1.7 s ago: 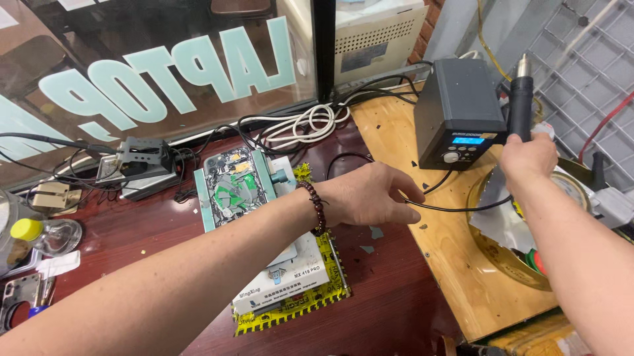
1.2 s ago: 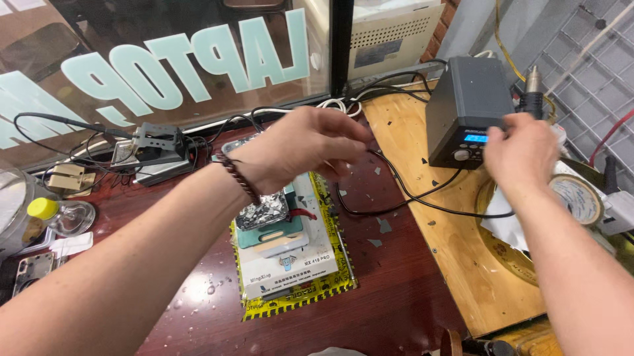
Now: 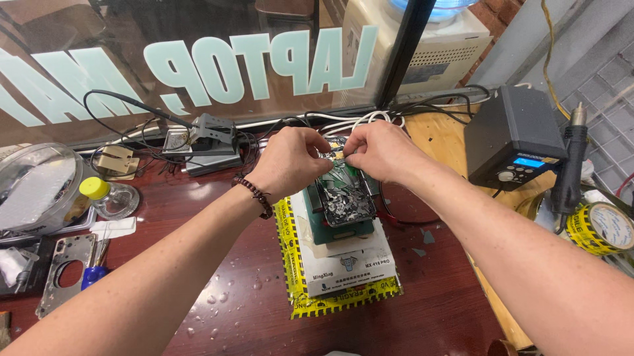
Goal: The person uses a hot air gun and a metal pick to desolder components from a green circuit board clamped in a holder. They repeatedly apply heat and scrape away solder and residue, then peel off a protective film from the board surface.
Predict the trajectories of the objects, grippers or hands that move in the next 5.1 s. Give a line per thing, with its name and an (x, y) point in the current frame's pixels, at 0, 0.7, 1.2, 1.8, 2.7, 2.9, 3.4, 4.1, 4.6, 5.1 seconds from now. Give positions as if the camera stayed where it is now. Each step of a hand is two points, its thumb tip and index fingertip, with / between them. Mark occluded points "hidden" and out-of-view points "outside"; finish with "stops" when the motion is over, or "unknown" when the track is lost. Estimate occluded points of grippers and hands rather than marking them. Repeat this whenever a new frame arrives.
metal pick with flat blade: hidden hidden hidden hidden (412, 238) (429, 173) (406, 156) (396, 173) (390, 178) (393, 178)
left hand: (327, 166)/(324, 152) (332, 165)/(336, 154) (337, 170)/(340, 156) (339, 159)/(340, 157) (353, 182)/(350, 171) (367, 187)/(363, 172) (376, 145)/(377, 143) (242, 202)/(230, 199) (365, 187)/(363, 169) (366, 181)/(360, 174)
right hand: (350, 160)/(350, 154) (349, 161)/(352, 158) (351, 158)/(352, 156) (387, 158)/(388, 157) (407, 224)/(414, 220) (431, 183)/(430, 174) (415, 165)/(409, 158) (404, 180)/(401, 172) (403, 182)/(397, 176) (402, 183)/(397, 179)

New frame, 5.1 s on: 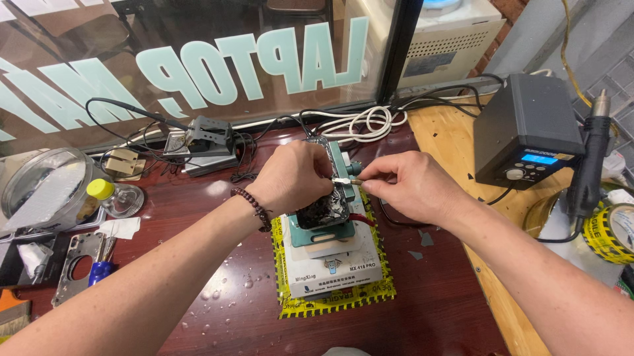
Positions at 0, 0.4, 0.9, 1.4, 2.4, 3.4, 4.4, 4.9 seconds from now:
metal pick with flat blade: (359, 182) (363, 181) (356, 184) (355, 186) (349, 191) stops
small green shard: hidden hidden hidden (300, 163) hidden hidden (228, 234) (228, 234)
small green film scrap: hidden hidden hidden hidden hidden hidden (280, 140) (228, 213)
left hand: (330, 185)/(325, 178) (327, 183)/(322, 169) (324, 183)/(317, 165) (297, 167)/(298, 159) (316, 193)/(312, 193) (314, 184)/(308, 189) (277, 136)/(279, 141) (222, 212)/(212, 215)
right hand: (367, 187)/(364, 183) (372, 185)/(371, 179) (365, 187)/(365, 183) (360, 190)/(361, 185) (354, 194)/(359, 190) (355, 188)/(357, 184) (353, 190)/(357, 187) (353, 193)/(357, 188)

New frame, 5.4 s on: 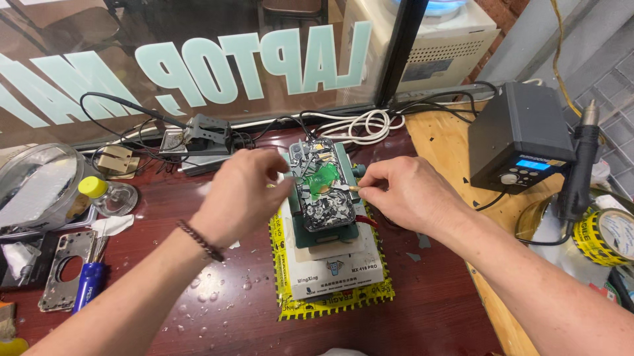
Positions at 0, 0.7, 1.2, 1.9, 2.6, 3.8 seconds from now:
metal pick with flat blade: (356, 188) (358, 186) (357, 185) (360, 182) (360, 168) (358, 166)
large green film piece: (323, 178) (320, 160) (309, 159) (225, 168) (244, 197) (225, 225)
left hand: (284, 184)/(280, 177) (307, 161)/(303, 161) (297, 153)/(294, 160) (213, 171)/(215, 173) (228, 204)/(237, 203) (223, 206)/(216, 207)
right hand: (363, 192)/(367, 188) (367, 189)/(370, 187) (366, 187)/(368, 185) (369, 186)/(370, 182) (368, 176)/(369, 170) (364, 173)/(365, 169)

